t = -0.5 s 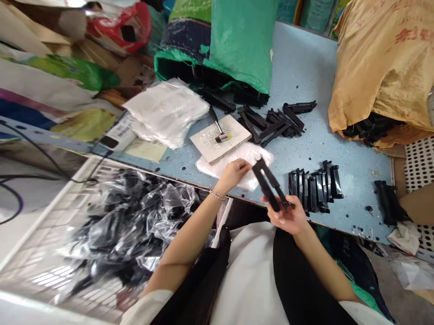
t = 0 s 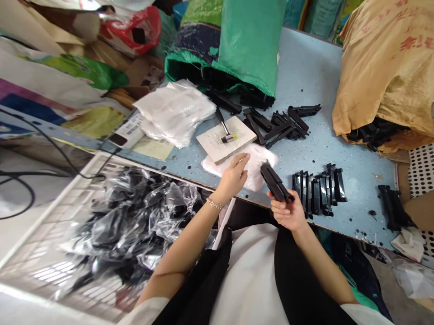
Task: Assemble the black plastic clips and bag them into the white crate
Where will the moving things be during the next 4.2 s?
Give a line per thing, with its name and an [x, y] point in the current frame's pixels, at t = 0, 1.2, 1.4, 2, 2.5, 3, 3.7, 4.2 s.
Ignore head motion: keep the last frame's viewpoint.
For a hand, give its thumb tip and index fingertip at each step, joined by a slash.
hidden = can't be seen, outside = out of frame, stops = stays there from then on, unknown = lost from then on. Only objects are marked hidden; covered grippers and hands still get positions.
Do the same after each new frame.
bunch of black plastic clips: [299, 188] [274, 192] [282, 186] [274, 188] [269, 183] [253, 173] hidden hidden
bunch of black plastic clips: [315, 193] [315, 193] [315, 193] [315, 193] [315, 193] [315, 193] [312, 189] [292, 183]
clear plastic bag: hidden [242, 164] [242, 164] [246, 164] [246, 169] [256, 174] hidden hidden
left hand: [244, 170]/[252, 156] [213, 177]/[215, 170] [259, 174]/[258, 173] [252, 170]/[254, 170] [244, 174]/[255, 159] [255, 207]/[264, 195] [218, 179]/[217, 176] [257, 171]/[252, 174]
right hand: [285, 189]/[270, 195] [279, 200]/[271, 194] [289, 200]/[280, 201] [283, 198]/[275, 197] [277, 189]/[264, 191] [261, 216]/[257, 193] [307, 206]/[318, 199] [297, 198]/[292, 197]

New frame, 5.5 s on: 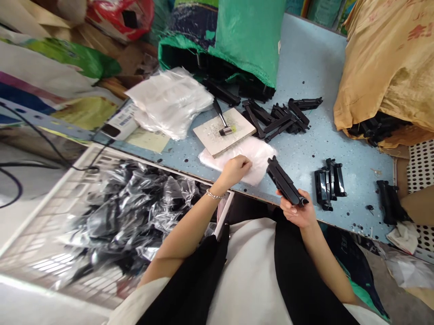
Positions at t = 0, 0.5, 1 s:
bunch of black plastic clips: [285, 182] [271, 180] [233, 187]
clear plastic bag: [244, 159] [245, 162] [239, 187]
left hand: [249, 164]/[249, 168] [242, 166]/[254, 156] [229, 207]/[239, 193]
right hand: [295, 188]/[279, 193] [282, 181]/[265, 187] [274, 213]/[267, 195]

